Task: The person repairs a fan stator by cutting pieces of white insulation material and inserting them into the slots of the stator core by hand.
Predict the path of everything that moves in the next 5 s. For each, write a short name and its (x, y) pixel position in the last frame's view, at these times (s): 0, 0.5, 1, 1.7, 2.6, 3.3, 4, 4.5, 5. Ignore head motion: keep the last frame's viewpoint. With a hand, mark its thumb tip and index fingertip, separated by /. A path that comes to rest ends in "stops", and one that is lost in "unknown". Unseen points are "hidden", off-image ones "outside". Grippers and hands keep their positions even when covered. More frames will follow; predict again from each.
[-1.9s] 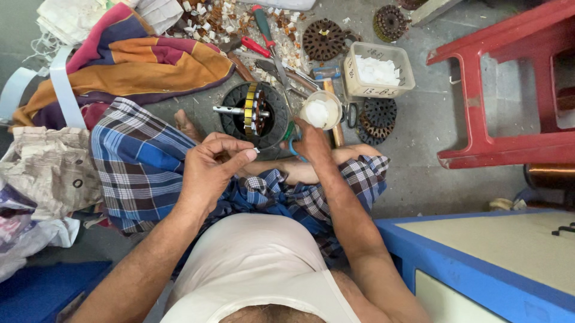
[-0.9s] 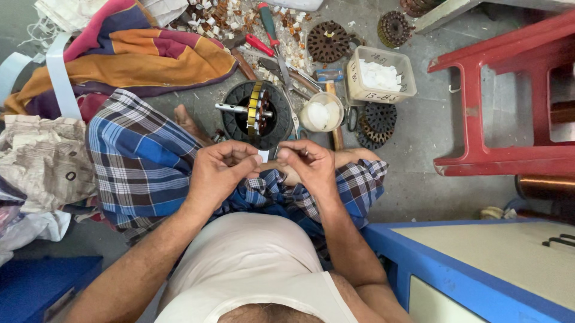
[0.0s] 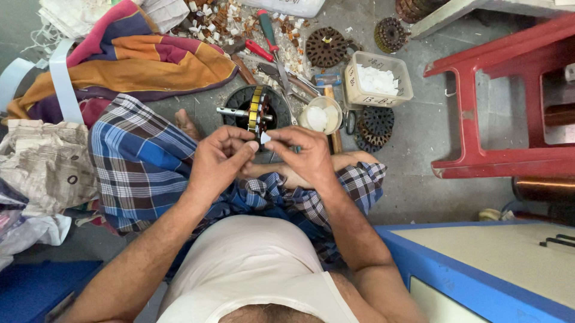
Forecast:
small white insulation piece: (265, 138) (253, 114) (256, 113) (254, 118) (258, 121) hidden hidden hidden hidden
small white insulation piece: hidden hidden hidden hidden hidden hidden (388, 71) (285, 163) (279, 174)
left hand: (255, 147)/(252, 138) (247, 138)/(241, 126) (247, 138)/(241, 121) (248, 131)/(245, 115) (249, 134)/(245, 114) (269, 153)/(270, 88) (252, 112)/(241, 84) (276, 162)/(280, 164) (272, 172)/(275, 172)
right hand: (269, 146)/(269, 133) (257, 118)/(255, 112) (259, 121)/(259, 103) (261, 119)/(259, 112) (264, 124)/(263, 113) (364, 95)/(370, 83) (388, 63)/(392, 62) (282, 169)/(289, 160) (274, 191)/(279, 166)

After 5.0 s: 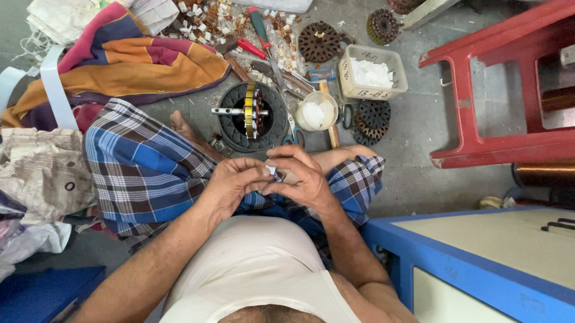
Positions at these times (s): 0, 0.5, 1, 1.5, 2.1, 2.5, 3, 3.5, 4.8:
blue-handled scissors: (291, 123) (288, 121) (284, 126) (281, 163) (279, 163) (279, 164) (280, 162) (289, 130) (279, 135)
small white insulation piece: (271, 170) (256, 155) (254, 142) (268, 137) (272, 134) (272, 135) (273, 137) (252, 145) (258, 157)
left hand: (265, 169)/(268, 168) (249, 156)/(251, 147) (252, 146)/(253, 135) (266, 138)/(266, 129) (271, 136)/(271, 129) (271, 136)/(270, 129) (272, 139)/(271, 131) (250, 150)/(248, 141) (252, 156)/(250, 154)
right hand: (267, 188)/(271, 162) (287, 146)/(292, 134) (282, 140)/(290, 120) (279, 207)/(280, 158) (273, 207)/(279, 161) (272, 210)/(279, 161) (269, 204)/(282, 159) (277, 147)/(291, 113) (262, 166)/(260, 149)

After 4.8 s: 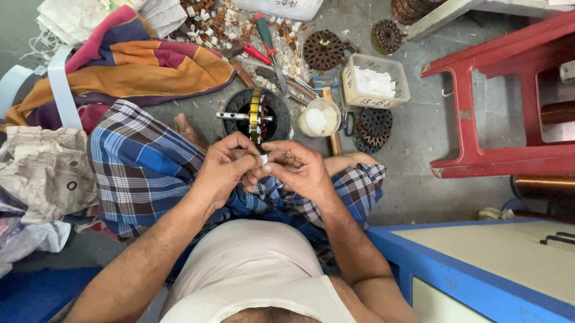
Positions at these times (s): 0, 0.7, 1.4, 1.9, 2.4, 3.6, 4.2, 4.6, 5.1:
blue-handled scissors: (291, 133) (291, 133) (291, 133) (291, 133) (291, 133) (291, 133) (291, 133) (293, 136) (303, 133)
yellow-edged stator core with shaft: (257, 116) (241, 117) (245, 116) (253, 116) (252, 120) (262, 111) stops
small white insulation piece: (264, 160) (250, 119) (252, 118) hidden hidden hidden hidden hidden hidden
small white insulation piece: hidden hidden hidden hidden hidden (327, 113) (267, 157) (262, 152) (264, 131)
left hand: (258, 158)/(256, 156) (246, 138)/(240, 125) (248, 136)/(244, 118) (251, 140)/(239, 97) (255, 155)/(257, 89) (267, 145)/(274, 138) (266, 160)/(270, 150) (261, 156)/(260, 138) (263, 133)/(264, 122)
right hand: (267, 168)/(266, 151) (253, 121)/(253, 113) (257, 120)/(256, 112) (303, 103)/(304, 97) (359, 91)/(367, 81) (328, 112)/(326, 112) (294, 154)/(298, 148) (284, 150)/(295, 128) (293, 150)/(301, 128)

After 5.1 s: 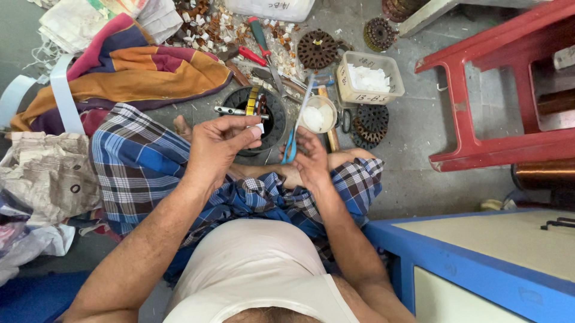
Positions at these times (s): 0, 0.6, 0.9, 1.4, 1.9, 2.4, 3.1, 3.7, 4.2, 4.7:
blue-handled scissors: (296, 128) (273, 151) (272, 150) (272, 149) (294, 133) (280, 111) (287, 127) (284, 143) stops
small white insulation piece: (258, 128) (266, 115) (267, 116) (266, 117) (227, 128) (226, 114) (241, 122) (261, 140) (256, 142) (252, 104)
left hand: (257, 131)/(258, 120) (264, 116)/(264, 108) (263, 117)/(264, 109) (263, 117)/(263, 108) (225, 129)/(224, 123) (225, 116)/(223, 110) (239, 124)/(238, 112) (256, 144)/(257, 138) (253, 141)/(250, 140) (242, 121)/(236, 106)
right hand: (289, 149)/(297, 127) (270, 193)/(277, 148) (268, 191)/(276, 147) (266, 191)/(276, 146) (280, 149)/(299, 126) (265, 126)/(284, 100) (291, 149)/(285, 127) (267, 142)/(266, 134) (260, 150)/(258, 134) (257, 109)/(257, 99)

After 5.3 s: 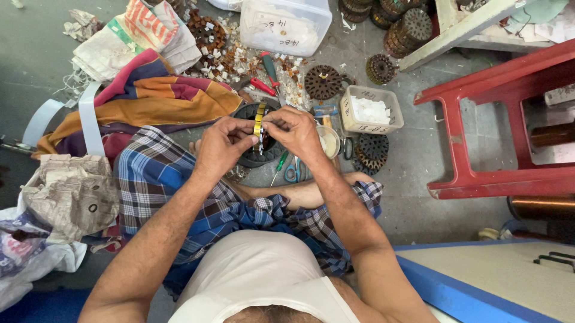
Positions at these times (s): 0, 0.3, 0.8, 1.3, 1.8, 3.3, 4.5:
blue-handled scissors: (296, 162) (296, 162) (296, 162) (296, 162) (296, 162) (296, 162) (295, 150)
small white insulation piece: hidden hidden hidden hidden hidden (315, 125) (276, 144)
left hand: (256, 140)/(252, 128) (255, 139)/(252, 126) (256, 143)/(256, 124) (255, 144)/(253, 126) (254, 144)/(252, 125) (293, 150)/(291, 128) (276, 148)/(277, 135)
right hand: (265, 126)/(265, 119) (265, 128)/(264, 117) (268, 128)/(267, 123) (266, 128)/(264, 124) (265, 133)/(265, 125) (318, 132)/(318, 125) (294, 164)/(298, 154)

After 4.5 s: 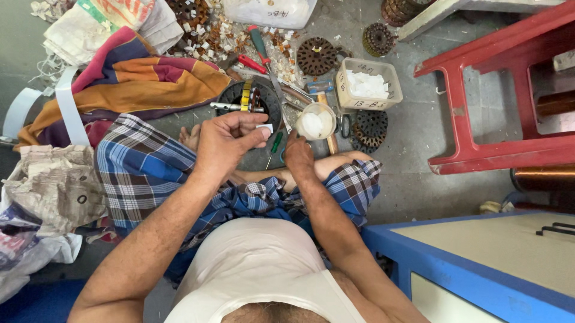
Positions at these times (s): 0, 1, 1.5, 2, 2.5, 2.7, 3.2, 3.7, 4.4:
blue-handled scissors: (289, 133) (286, 142) (278, 157) (281, 159) (282, 158) (282, 158) (289, 136) (282, 135) (284, 122)
small white insulation piece: (265, 128) (268, 125) (275, 126) (276, 126) (276, 126) (276, 126) (251, 122) (251, 128) (266, 151)
left hand: (265, 132)/(266, 118) (267, 127)/(268, 117) (272, 128)/(272, 120) (272, 128)/(273, 120) (272, 129)/(273, 121) (272, 128)/(273, 121) (246, 125)/(245, 118) (246, 133)/(245, 126) (264, 151)/(262, 147)
right hand: (290, 148)/(294, 137) (283, 151)/(293, 132) (276, 197)/(278, 152) (273, 195)/(281, 150) (273, 197)/(282, 151) (272, 194)/(283, 150) (272, 153)/(289, 121) (281, 144)/(283, 133) (270, 148)/(271, 143)

